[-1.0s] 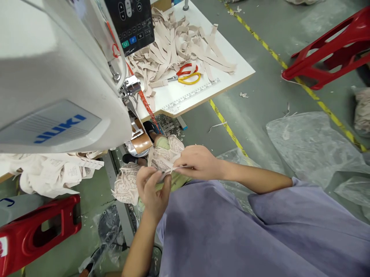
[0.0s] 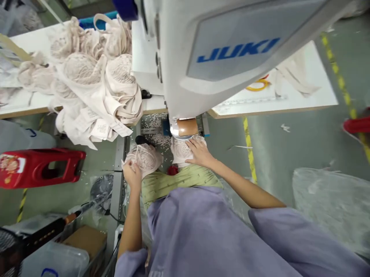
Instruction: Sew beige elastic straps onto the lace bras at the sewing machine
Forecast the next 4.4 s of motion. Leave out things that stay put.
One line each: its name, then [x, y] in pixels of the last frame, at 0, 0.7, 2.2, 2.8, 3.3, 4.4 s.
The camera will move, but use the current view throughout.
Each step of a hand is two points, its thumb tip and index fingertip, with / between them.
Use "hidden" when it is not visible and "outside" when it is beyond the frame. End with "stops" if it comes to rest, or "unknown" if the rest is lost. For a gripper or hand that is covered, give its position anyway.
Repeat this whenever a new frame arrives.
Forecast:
beige lace bra: [184, 151] [210, 145] stops
beige lace bra: [143, 158] [167, 192] [254, 179] [263, 172] [272, 151] [253, 107]
beige elastic strap: hidden hidden [238, 72] [224, 173] [215, 142] hidden
left hand: [136, 165]/[134, 160] [157, 166]/[158, 169] [194, 156]/[188, 145] [229, 197]/[220, 201] [223, 148]/[228, 161] [187, 137]/[192, 132]

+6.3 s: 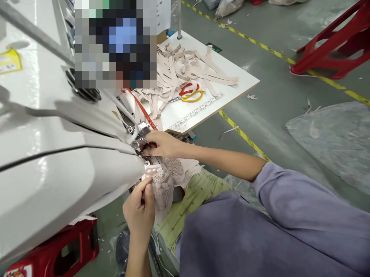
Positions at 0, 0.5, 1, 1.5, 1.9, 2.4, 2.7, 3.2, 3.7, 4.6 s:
beige lace bra: [164, 183] [166, 181] [166, 183] [165, 185] [163, 184] [163, 179] [165, 175] [165, 172] [165, 172] [160, 186]
left hand: [148, 186]/[150, 180] [152, 184]/[155, 178] [152, 184]/[150, 174] [151, 187]/[151, 177] [149, 185]/[151, 176] [153, 185]/[147, 174] [170, 183]/[158, 168] [167, 182]/[157, 168] [168, 183]/[158, 168] [141, 184]/[149, 187]
right hand: [142, 154]/[143, 151] [144, 153]/[144, 151] [146, 150]/[146, 150] [149, 154]/[153, 155] [147, 152]/[152, 154] [145, 151]/[147, 151] [146, 151]/[146, 151] [147, 149]/[144, 148] [147, 149]/[146, 148] [144, 151]/[141, 151]

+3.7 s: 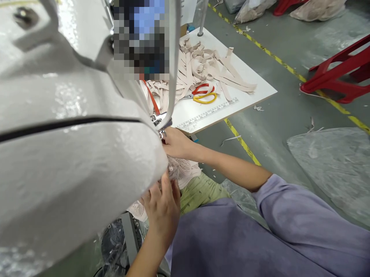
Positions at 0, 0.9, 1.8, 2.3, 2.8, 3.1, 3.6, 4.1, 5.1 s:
beige lace bra: [173, 169] [165, 184] [172, 191] [236, 231] [191, 187] [184, 185] [184, 198] [185, 201] [187, 188]
beige elastic strap: hidden hidden [152, 171] [200, 193] [210, 157] [218, 152] [181, 201] [177, 203] [173, 209]
small metal snips: hidden hidden hidden hidden hidden [243, 133] [189, 200] [189, 202] hidden
left hand: [174, 181]/[167, 164] [146, 179]/[152, 182] [156, 176]/[143, 176] [216, 222]/[212, 199] [169, 200]/[166, 203] [146, 191]/[144, 189] [180, 206]/[180, 194] [178, 206]/[178, 212] [170, 215]/[174, 213]
right hand: [156, 143]/[157, 142] [153, 144]/[150, 144] [159, 144]/[161, 144] [197, 175]/[201, 175] [216, 136]/[224, 139] [240, 126]/[244, 130] [183, 205]/[184, 199] [182, 210]/[178, 205] [182, 221]/[181, 224]

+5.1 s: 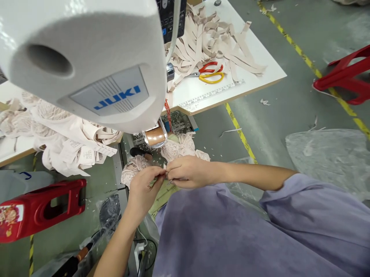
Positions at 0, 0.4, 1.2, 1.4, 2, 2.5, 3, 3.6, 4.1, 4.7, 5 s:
beige lace bra: [180, 154] [181, 168] [177, 171] [177, 169] [177, 167] [175, 163] [171, 152] [165, 147] [175, 147] [176, 140] [176, 141]
beige elastic strap: [166, 171] [165, 173] [164, 163] [167, 160] [169, 162] [162, 150] [156, 138] hidden hidden hidden hidden
small metal snips: hidden hidden [177, 162] [181, 155] [179, 159] [180, 157] hidden hidden hidden hidden hidden
left hand: [163, 175]/[166, 174] [163, 172]/[165, 174] [160, 164]/[164, 163] [162, 166]/[165, 164] [165, 166]/[168, 166] [166, 159]/[166, 165] [147, 152]/[155, 141] [141, 147]/[154, 138] [153, 146]/[154, 134] [153, 142]/[152, 134] [152, 143]/[152, 135]
right hand: [172, 180]/[172, 183] [169, 177]/[167, 179] [168, 164]/[165, 166] [171, 156]/[170, 160] [173, 163]/[168, 166] [171, 158]/[170, 160] [158, 133]/[168, 137] [162, 136]/[156, 135] [166, 130]/[153, 124] [163, 123]/[152, 123] [162, 124]/[149, 121]

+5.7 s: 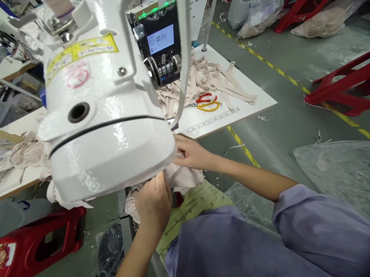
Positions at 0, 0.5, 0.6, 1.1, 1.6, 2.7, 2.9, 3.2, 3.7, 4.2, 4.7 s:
beige lace bra: [184, 175] [179, 180] [177, 183] [166, 216] [174, 199] [192, 189] [193, 190] [189, 194] [180, 195] stops
beige elastic strap: hidden [157, 174] [157, 176] [153, 201] [153, 192] [161, 186] [167, 184] [163, 189] [163, 196] stops
red and yellow scissors: [205, 102] [205, 102] [205, 102] [205, 102] [205, 102] [205, 102] [203, 102] [205, 117] [201, 203] [190, 207] [185, 209]
left hand: [159, 180]/[160, 168] [154, 183]/[155, 186] [160, 186]/[163, 188] [150, 212]/[154, 213] [156, 197]/[160, 195] [163, 189]/[164, 196] [166, 191]/[168, 196] [164, 192]/[167, 195] [161, 197]/[167, 196] [160, 199]/[166, 203] [161, 196]/[166, 199]
right hand: [170, 158]/[160, 152] [173, 165]/[173, 161] [175, 173]/[177, 174] [154, 200]/[153, 196] [164, 207]/[164, 204] [196, 134]/[188, 130] [207, 103]/[200, 98] [208, 118]/[207, 109] [204, 205]/[197, 193] [193, 205]/[187, 196] [190, 210]/[183, 195]

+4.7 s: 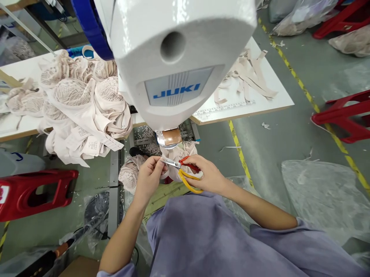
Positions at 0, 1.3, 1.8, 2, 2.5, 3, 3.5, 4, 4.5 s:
beige lace bra: [178, 160] [185, 158] [192, 149] [188, 145] [186, 143] [187, 144] [190, 144] [185, 143] [190, 143]
beige elastic strap: [164, 160] [180, 156] [178, 136] hidden hidden hidden hidden hidden hidden
red and yellow scissors: [185, 171] [217, 89] stops
left hand: [163, 158]/[166, 163] [179, 163]/[175, 168] [174, 147]/[174, 142] [171, 143]/[172, 138] [168, 140]/[167, 136] [168, 140]/[167, 134] [168, 140]/[166, 134] [163, 142]/[163, 137] [170, 143]/[171, 138]
right hand: [185, 177]/[182, 164] [185, 178]/[177, 162] [181, 124]/[182, 122] [177, 117]/[178, 116] [173, 114]/[174, 115] [173, 113]/[173, 114] [173, 113]/[171, 113] [174, 111]/[171, 113] [178, 109]/[176, 112]

